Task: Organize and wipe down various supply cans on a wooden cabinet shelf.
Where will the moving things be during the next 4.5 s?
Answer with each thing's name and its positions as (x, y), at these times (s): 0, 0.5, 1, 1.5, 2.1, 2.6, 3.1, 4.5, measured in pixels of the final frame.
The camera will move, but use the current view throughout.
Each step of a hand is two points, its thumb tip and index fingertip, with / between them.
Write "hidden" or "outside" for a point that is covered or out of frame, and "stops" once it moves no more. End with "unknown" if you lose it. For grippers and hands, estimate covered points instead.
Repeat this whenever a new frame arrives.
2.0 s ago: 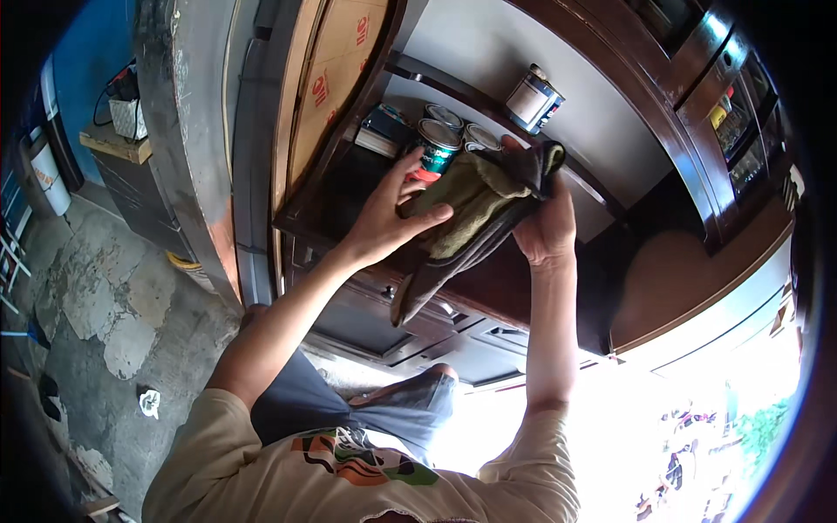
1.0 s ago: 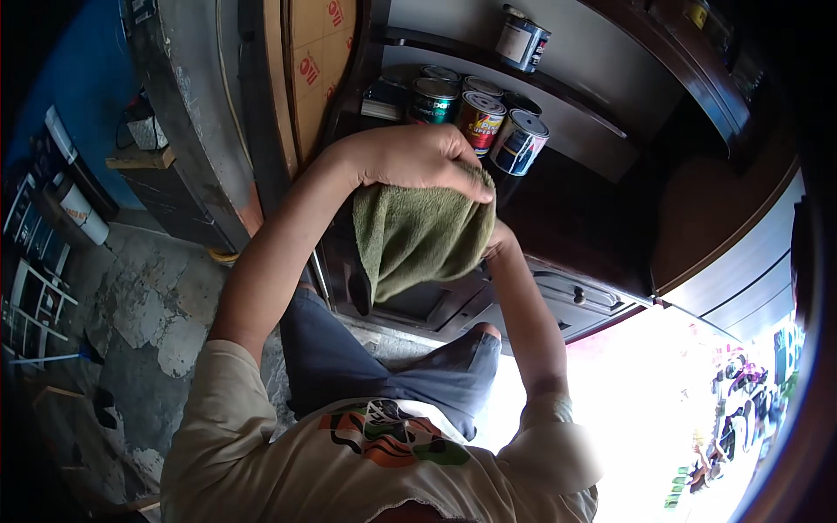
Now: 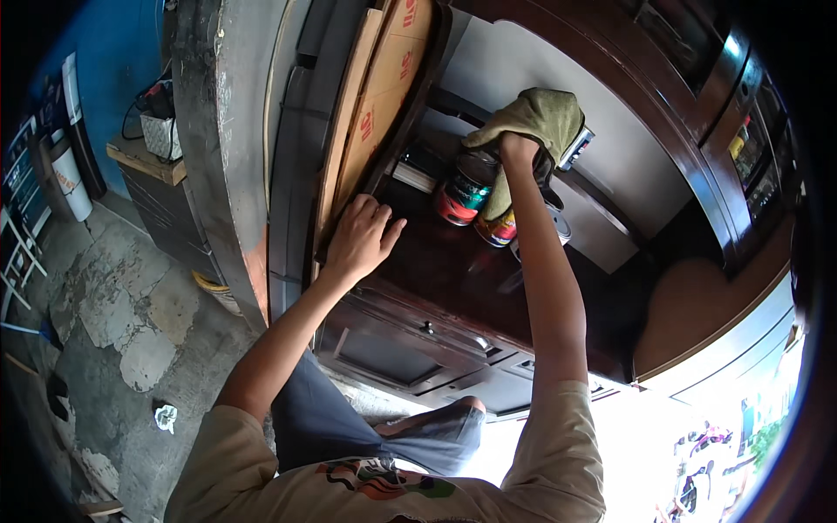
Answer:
olive green and gray cloth: (536, 128) (495, 126) (465, 133) (452, 133) (455, 121) (460, 124) (457, 123) (447, 123)
left hand: (400, 221)/(387, 220) (396, 224)/(387, 226) (387, 224)/(378, 229) stops
right hand: (502, 111)/(520, 98) (444, 95)/(455, 107) (465, 117)/(469, 118) (438, 103)/(439, 107) (450, 94)/(452, 94) (453, 99)/(452, 95) (455, 102)/(452, 95) (446, 86)/(446, 89)

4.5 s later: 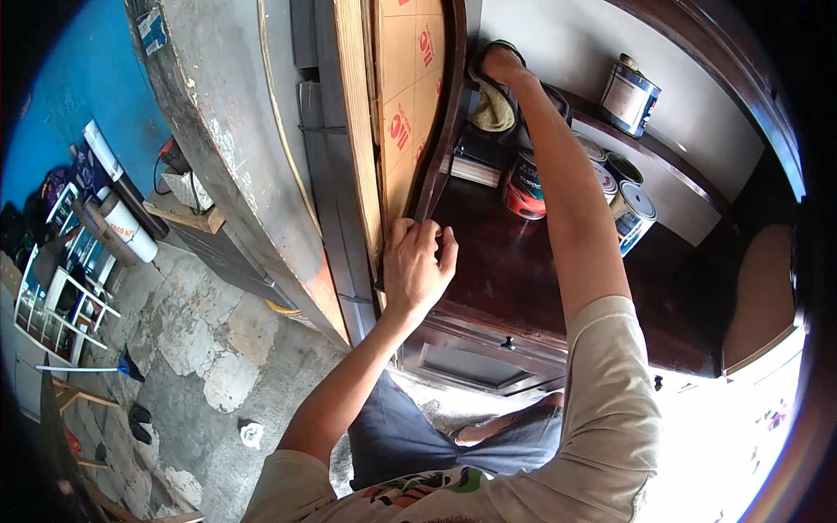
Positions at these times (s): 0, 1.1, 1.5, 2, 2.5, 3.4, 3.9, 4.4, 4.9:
olive green and gray cloth: (497, 102) (486, 99) (497, 110) (491, 100) (494, 103) (498, 95) (483, 98) (514, 108) (499, 111)
right hand: (484, 61)/(486, 64) (477, 50)/(484, 50) (470, 75)/(483, 75) (477, 58)/(486, 55) (477, 66)/(488, 67) (485, 56)/(486, 58) (478, 84)/(479, 79) (505, 67)/(506, 66) (487, 76)/(482, 74)

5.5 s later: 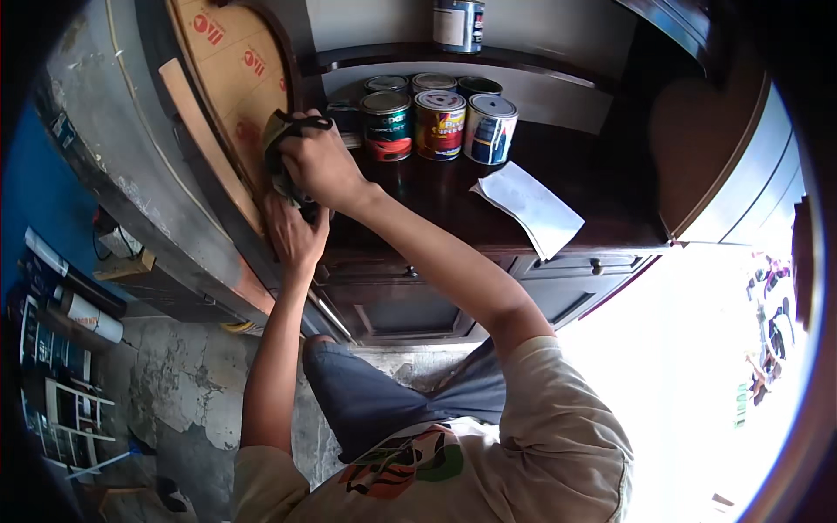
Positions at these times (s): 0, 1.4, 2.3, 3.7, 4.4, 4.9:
olive green and gray cloth: (288, 146) (387, 192) (395, 190) (411, 201) stops
blue and white tin with cap: (458, 24) (458, 24) (458, 24) (458, 24) (449, 24) (355, 20)
left hand: (326, 201)/(290, 181) (373, 199)/(378, 174) (385, 193)/(393, 197) (409, 195)/(403, 181) (414, 196)/(405, 181) (416, 196)/(405, 180)
right hand: (291, 158)/(287, 155) (392, 203)/(401, 194) (400, 205)/(403, 203) (448, 20)/outside (430, 16)/outside (339, 18)/outside

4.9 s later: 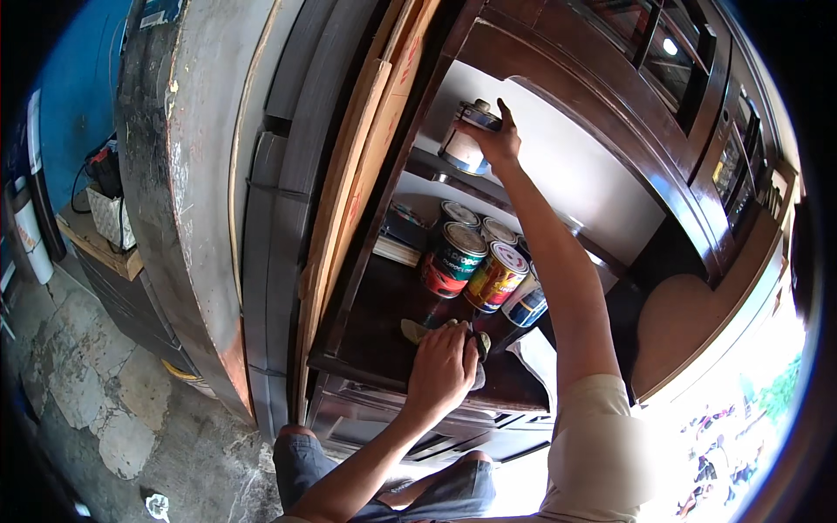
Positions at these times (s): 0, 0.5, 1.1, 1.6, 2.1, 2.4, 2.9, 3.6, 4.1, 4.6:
olive green and gray cloth: (471, 350) (471, 350) (471, 349) (465, 345) (464, 348) (460, 355) stops
blue and white tin with cap: (469, 139) (449, 138) stops
folded white paper: (539, 363) (539, 363) (539, 363) (539, 363) (539, 363) (539, 363) (544, 367) (535, 413) (428, 460) (395, 467)
left hand: (474, 346)/(466, 326) (476, 345)/(468, 326) (477, 345)/(467, 324) (486, 346)/(463, 318) (484, 350)/(462, 318) (478, 349)/(460, 323) (494, 443)/(495, 425) (502, 456)/(495, 435) (389, 471)/(422, 457) (341, 474)/(375, 459)
right hand: (458, 128)/(500, 105) (437, 128)/(477, 104) (447, 131)/(490, 109) (501, 354)/(488, 320) (566, 390)/(565, 390) (574, 406)/(565, 413) (545, 408)/(562, 392) (565, 456)/(568, 444) outside/(429, 505) outside/(417, 509)

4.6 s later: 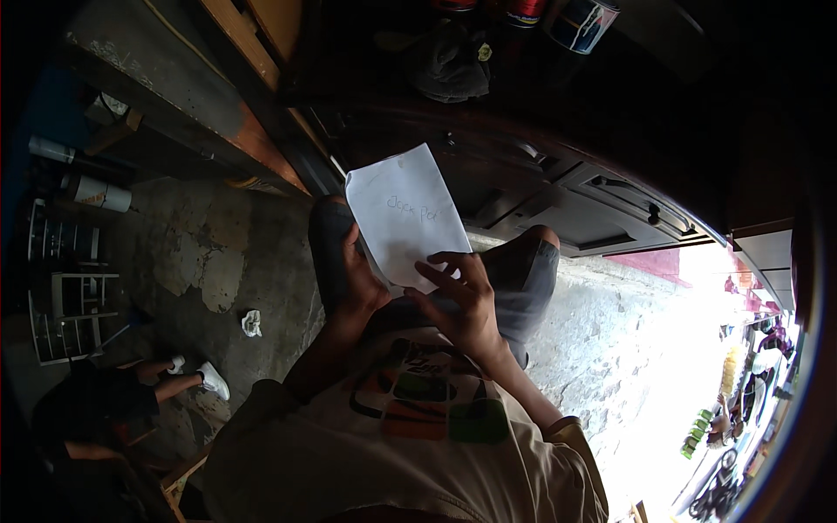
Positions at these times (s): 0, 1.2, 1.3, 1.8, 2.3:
folded white paper: (408, 217) (350, 243) (349, 243) (233, 240) (306, 346)
left hand: (349, 228)/(392, 209) (361, 243)/(366, 235) (360, 242)/(361, 242) (244, 259)/(245, 255) (303, 347)/(299, 349)
right hand: (413, 300)/(418, 272) (414, 251)/(414, 235) (410, 251)/(409, 230) (441, 219)/(438, 204) (461, 248)/(462, 243)

